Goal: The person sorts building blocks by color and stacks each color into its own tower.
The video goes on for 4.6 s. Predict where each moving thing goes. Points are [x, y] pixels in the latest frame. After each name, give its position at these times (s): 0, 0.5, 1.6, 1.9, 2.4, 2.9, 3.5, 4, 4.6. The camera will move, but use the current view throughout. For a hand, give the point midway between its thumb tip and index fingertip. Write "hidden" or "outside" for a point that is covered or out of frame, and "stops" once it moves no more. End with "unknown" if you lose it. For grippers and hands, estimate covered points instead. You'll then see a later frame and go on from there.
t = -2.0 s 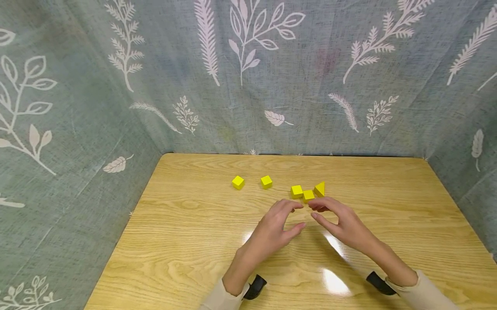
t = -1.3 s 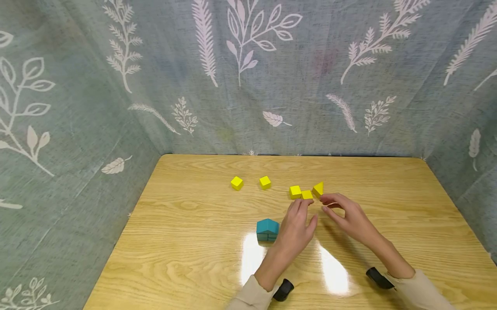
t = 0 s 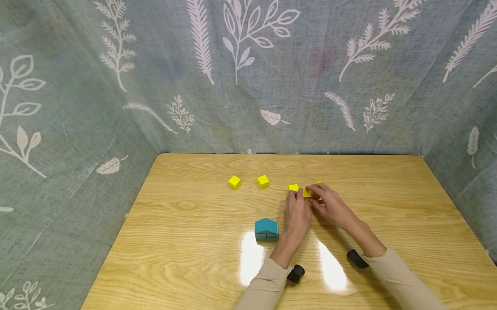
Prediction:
yellow cube block: [307, 193] [309, 200] [320, 213] [322, 222] [323, 232] stops
left hand: [299, 196] [301, 199] [314, 215] [316, 223] [317, 233] [317, 237] stops
right hand: [303, 195] [304, 201] [317, 215] [317, 224] [318, 234] [317, 237] [317, 230] [314, 209] [301, 195]

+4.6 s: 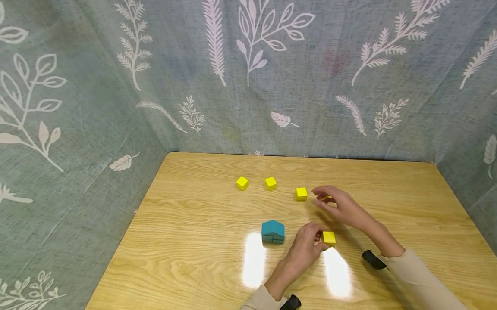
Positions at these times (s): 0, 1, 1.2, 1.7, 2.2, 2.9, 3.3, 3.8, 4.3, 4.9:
yellow cube block: [301, 194] [301, 195] [302, 195] [309, 201] [322, 208] [342, 227] [342, 237] stops
right hand: [309, 198] [295, 196] [297, 197] [304, 202] [315, 210] [334, 229] [334, 240] [332, 243] [329, 241] [325, 219]

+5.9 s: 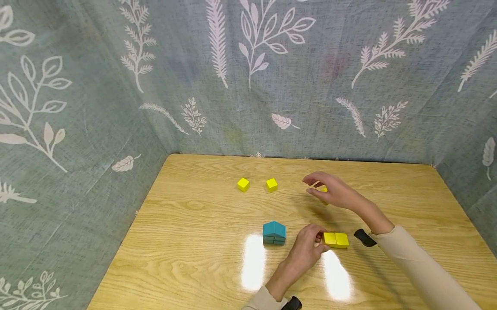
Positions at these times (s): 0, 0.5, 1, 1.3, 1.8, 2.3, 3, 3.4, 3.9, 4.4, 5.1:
yellow cube block: [272, 185] [272, 185] [272, 185] [272, 185] [275, 186] [283, 186] [298, 192] [309, 197] [321, 206] [331, 219] [333, 233]
right hand: [300, 187] [285, 182] [272, 180] [266, 184] [268, 187] [276, 188] [291, 194] [303, 198] [315, 208] [325, 221] [326, 236]

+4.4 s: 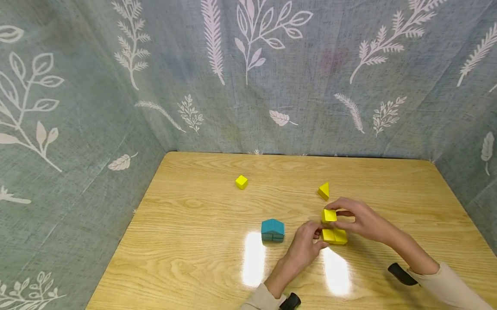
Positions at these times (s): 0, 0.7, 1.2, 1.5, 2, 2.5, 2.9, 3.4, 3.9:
yellow cube block: [329, 216] [331, 231] stops
right hand: [324, 218] [324, 233] [323, 234] [324, 235] [323, 235] [319, 210] [306, 198] [292, 186] [274, 181]

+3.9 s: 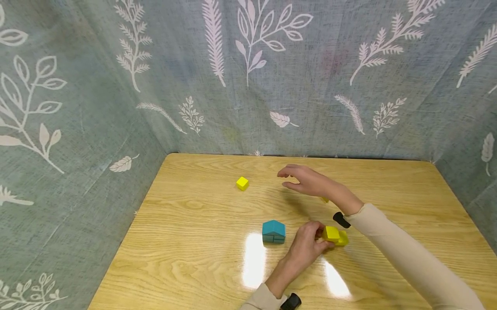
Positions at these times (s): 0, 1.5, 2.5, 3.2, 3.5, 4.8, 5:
yellow cube block: [242, 183] [242, 183] [248, 183] [263, 182] [272, 185] [320, 202] [331, 206]
right hand: [275, 183] [236, 182] [239, 188] [256, 186] [265, 190] [313, 204] [324, 208]

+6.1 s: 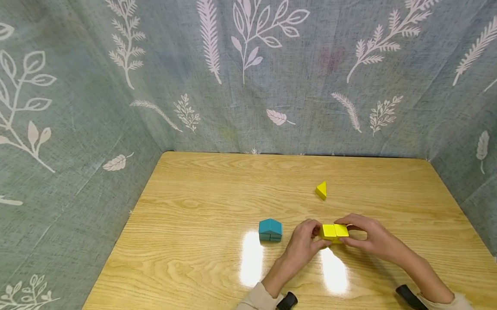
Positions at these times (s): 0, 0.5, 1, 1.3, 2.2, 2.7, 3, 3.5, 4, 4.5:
yellow triangular block: [322, 190] [322, 190] [322, 190] [320, 191] [325, 195] [327, 198] [334, 199] [340, 205] [337, 219] [335, 229]
right hand: [332, 234] [333, 218] [326, 196] [319, 189] [320, 193] [321, 197] [327, 197] [336, 206] [334, 220] [332, 230]

